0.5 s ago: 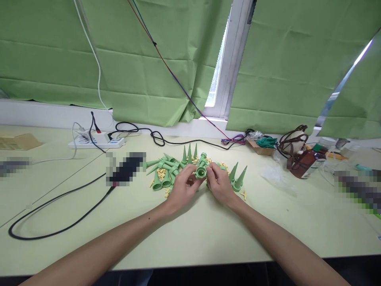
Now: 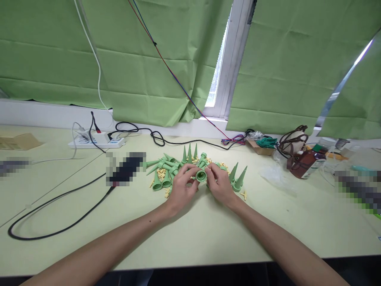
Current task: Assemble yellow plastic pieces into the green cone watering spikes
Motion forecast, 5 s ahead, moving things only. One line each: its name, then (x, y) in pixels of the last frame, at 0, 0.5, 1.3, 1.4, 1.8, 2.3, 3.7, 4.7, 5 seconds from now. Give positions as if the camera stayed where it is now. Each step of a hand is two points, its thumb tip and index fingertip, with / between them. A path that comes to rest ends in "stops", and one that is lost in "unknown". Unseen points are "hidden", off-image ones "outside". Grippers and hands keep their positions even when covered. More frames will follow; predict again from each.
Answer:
green cone watering spike: (201, 176) (199, 174) (200, 169) (200, 169) (198, 171) (199, 172) (200, 167) (201, 171) (203, 169)
left hand: (197, 179)/(204, 174) (199, 180)/(204, 167) (198, 175)/(199, 164) (196, 170)/(199, 167) (195, 164)/(199, 178) (197, 167)/(201, 180) (204, 175)/(207, 171) (203, 176)/(204, 168) (202, 172)/(198, 169)

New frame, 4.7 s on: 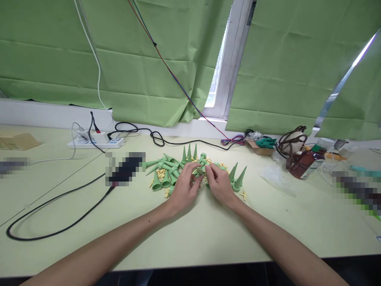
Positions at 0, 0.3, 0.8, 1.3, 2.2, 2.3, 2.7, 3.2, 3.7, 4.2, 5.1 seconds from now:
left hand: (203, 176)/(203, 168) (201, 172)/(198, 169) (200, 167)/(201, 183) (201, 170)/(201, 183) (203, 174)/(200, 178) (203, 175)/(200, 177) (204, 177)/(202, 168) (201, 177)/(203, 169) (197, 178)/(204, 171) (196, 180)/(205, 174) (202, 174)/(203, 175)

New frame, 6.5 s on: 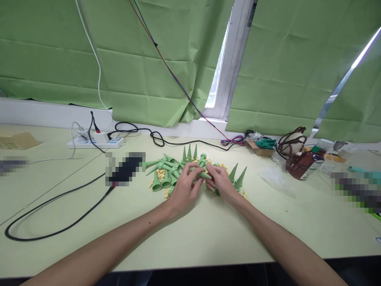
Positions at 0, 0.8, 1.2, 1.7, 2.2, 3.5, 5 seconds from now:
green cone watering spike: (203, 175) (204, 181) (204, 180) (202, 171) (203, 174) (205, 172) (199, 166)
left hand: (201, 178)/(206, 172) (203, 173)/(199, 176) (204, 175)/(199, 174) (204, 178)/(200, 172) (203, 180)/(203, 175) (200, 175)/(201, 178) (202, 175)/(200, 173)

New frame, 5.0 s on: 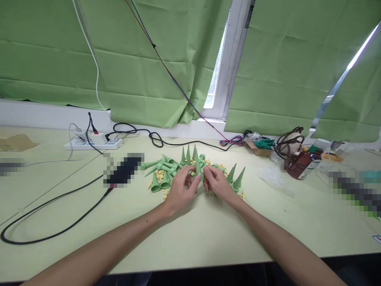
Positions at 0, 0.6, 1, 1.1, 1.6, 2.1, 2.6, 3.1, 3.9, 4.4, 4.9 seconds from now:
green cone watering spike: (198, 167) (199, 175) (201, 177) (201, 177) (203, 178) (204, 180) (206, 184) (206, 185) (202, 176) stops
left hand: (200, 176)/(199, 173) (200, 180)/(205, 174) (200, 182)/(207, 175) (201, 183)/(207, 175) (199, 179)/(204, 175) (202, 174)/(197, 193) (204, 177)/(199, 193) (205, 178)/(200, 189) (203, 181)/(203, 179) (201, 184)/(203, 178) (198, 172)/(197, 185)
right hand: (203, 167)/(207, 180) (202, 167)/(208, 184) (202, 167)/(207, 186) (202, 167)/(207, 186) (205, 167)/(208, 185) (205, 169)/(208, 186) (206, 169)/(210, 186) (205, 166)/(211, 186) (203, 167)/(213, 185) stops

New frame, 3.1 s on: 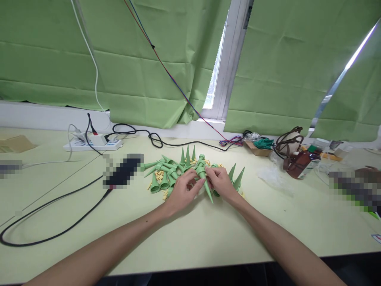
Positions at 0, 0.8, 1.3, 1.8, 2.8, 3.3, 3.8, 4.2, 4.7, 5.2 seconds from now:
green cone watering spike: (206, 185) (202, 177) (202, 177) (202, 179) (202, 177) (201, 172) (203, 174) (203, 176) (205, 180) (206, 181)
left hand: (204, 179)/(199, 189) (202, 181)/(203, 179) (200, 185)/(203, 178) (197, 172)/(196, 186) (203, 177)/(199, 183) (202, 180)/(200, 178) (202, 182)/(205, 175) (202, 177)/(206, 178) (207, 181)/(204, 186) (210, 187)/(203, 186)

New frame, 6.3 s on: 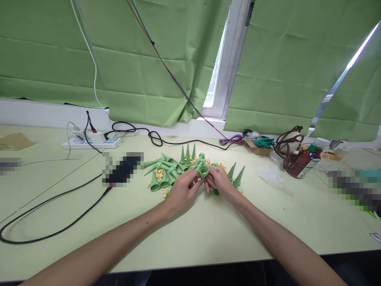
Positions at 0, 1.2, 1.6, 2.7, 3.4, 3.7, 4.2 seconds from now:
left hand: (201, 180)/(198, 185) (199, 168)/(203, 189) (200, 171)/(203, 191) (205, 180)/(204, 182) (202, 180)/(205, 179) (198, 180)/(208, 173) (200, 173)/(198, 177)

